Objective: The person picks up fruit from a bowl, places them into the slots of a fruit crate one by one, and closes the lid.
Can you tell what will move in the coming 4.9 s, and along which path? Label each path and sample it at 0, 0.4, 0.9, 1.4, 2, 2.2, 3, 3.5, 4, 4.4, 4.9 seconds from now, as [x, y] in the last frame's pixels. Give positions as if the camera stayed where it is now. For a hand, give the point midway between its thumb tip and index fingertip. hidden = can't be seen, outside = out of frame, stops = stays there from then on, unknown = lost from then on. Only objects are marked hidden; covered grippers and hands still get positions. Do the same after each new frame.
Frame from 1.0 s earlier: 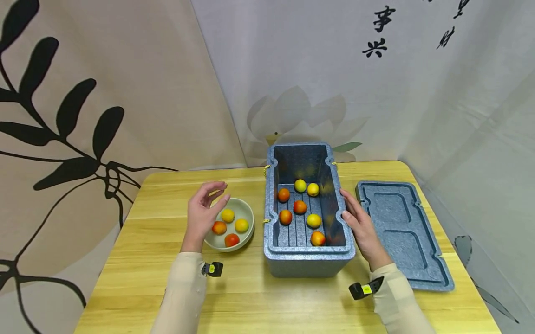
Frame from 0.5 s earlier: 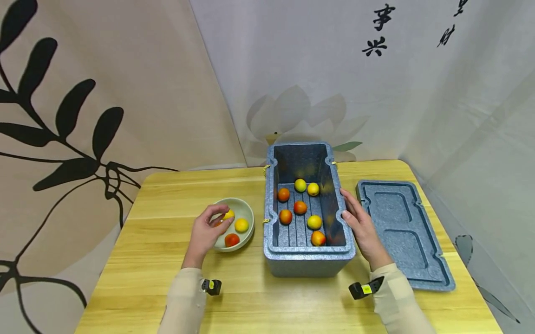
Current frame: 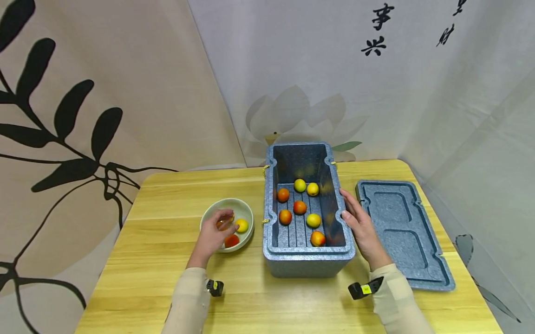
round yellow fruit: [242, 225] [242, 225] [242, 225] [242, 225] [241, 225] [239, 222] [232, 198] [242, 182] [256, 168] [256, 152] [265, 141]
left hand: [231, 220] [233, 222] [235, 224] [238, 225] [237, 225] [236, 222] [227, 200] [235, 184] [249, 170] [249, 153] [258, 141]

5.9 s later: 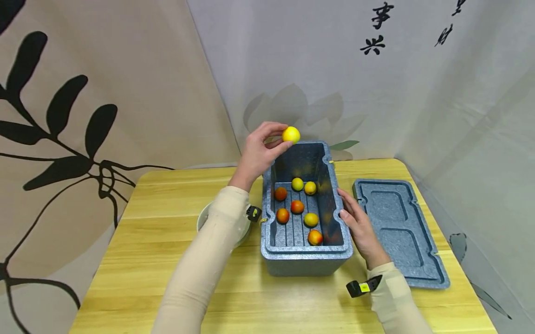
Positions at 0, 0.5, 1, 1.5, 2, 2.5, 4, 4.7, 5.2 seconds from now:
round yellow fruit: [291, 135] [312, 200] stops
left hand: [286, 136] [283, 140] [266, 149] [234, 162] [218, 180] [216, 193] [222, 215] stops

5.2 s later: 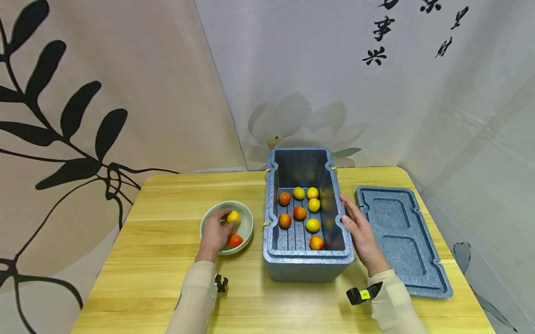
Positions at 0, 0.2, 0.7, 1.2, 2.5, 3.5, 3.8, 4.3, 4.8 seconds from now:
yellow fruit with a crease: [233, 217] [232, 214] [232, 202] [241, 182] [291, 145] [297, 146] [287, 206] stops
left hand: [229, 217] [229, 214] [227, 202] [237, 183] [286, 146] [292, 144] [284, 144] [282, 144] [273, 149]

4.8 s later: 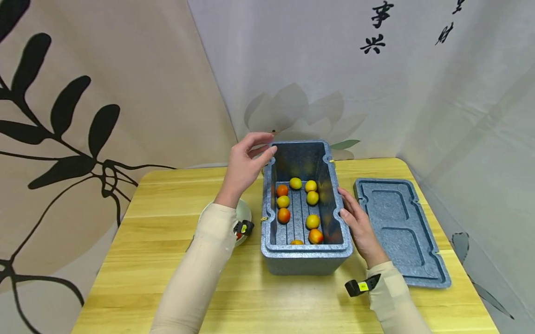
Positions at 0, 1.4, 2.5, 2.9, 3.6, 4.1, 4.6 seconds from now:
red fruit: [233, 236] [233, 236] [234, 234] [234, 233] [235, 229] [232, 220] [230, 201]
left hand: [269, 143] [226, 193] [233, 232] [232, 233] [233, 228] [229, 220] [229, 202]

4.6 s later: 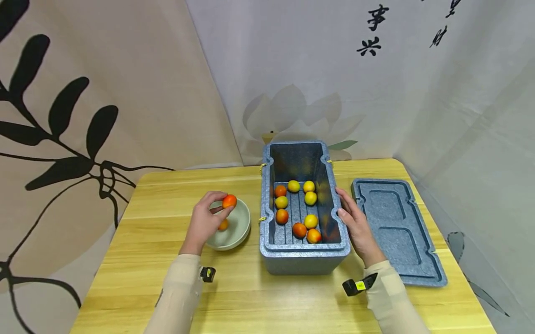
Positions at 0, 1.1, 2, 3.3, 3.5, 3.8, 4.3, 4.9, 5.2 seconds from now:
red fruit: [229, 201] [255, 173] [278, 157] [302, 145] [286, 229] stops
left hand: [227, 203] [250, 173] [273, 157] [293, 144] [290, 144] [288, 143] [276, 142] [245, 147] [225, 153]

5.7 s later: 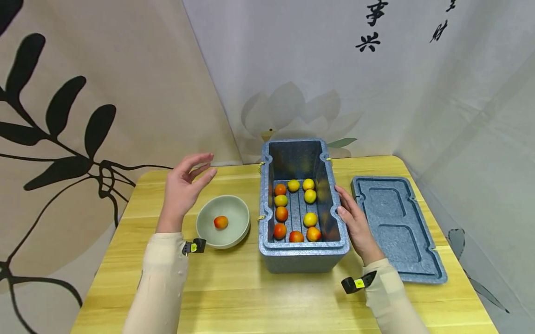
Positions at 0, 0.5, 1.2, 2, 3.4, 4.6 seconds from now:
orange-red fruit: [221, 223] [221, 223] [221, 223] [224, 221] [230, 186] [268, 147]
left hand: [208, 165] [204, 181] [218, 212] [220, 222] [226, 189] [263, 153]

